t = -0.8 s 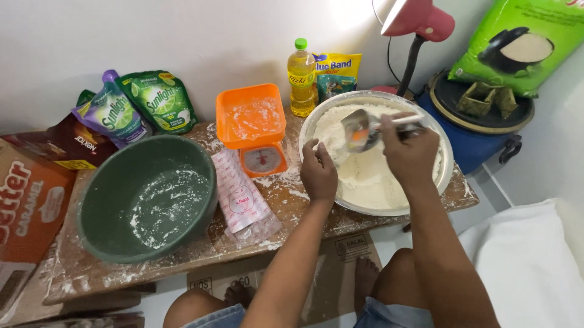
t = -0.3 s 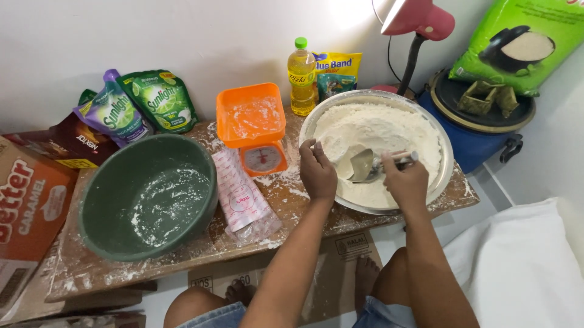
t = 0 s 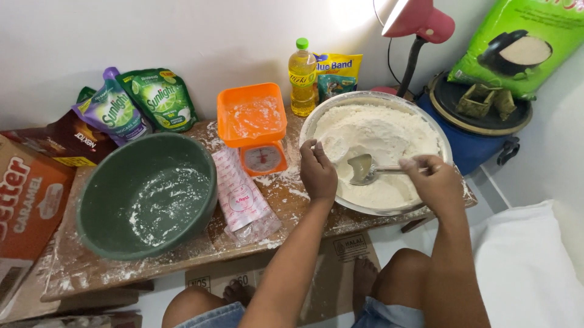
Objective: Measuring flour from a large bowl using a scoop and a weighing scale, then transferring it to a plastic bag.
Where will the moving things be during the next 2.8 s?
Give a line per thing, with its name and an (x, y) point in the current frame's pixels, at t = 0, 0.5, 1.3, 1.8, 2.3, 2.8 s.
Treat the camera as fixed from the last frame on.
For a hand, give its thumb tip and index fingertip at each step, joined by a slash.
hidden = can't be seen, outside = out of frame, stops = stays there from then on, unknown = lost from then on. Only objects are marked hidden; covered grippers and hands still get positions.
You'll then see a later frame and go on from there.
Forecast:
clear plastic bag of flour: (334, 149) (335, 147) (335, 138) (340, 135) (340, 144) (337, 149)
left hand: (318, 145)/(315, 142) (320, 144)/(317, 140) (316, 118)/(316, 117) (323, 107)/(324, 107) (323, 123)/(325, 129) (325, 130)/(320, 128)
right hand: (399, 162)/(413, 163) (334, 125)/(336, 129) (343, 119)/(342, 116) (356, 110)/(354, 108) (356, 113)/(355, 117) (351, 131)/(360, 130)

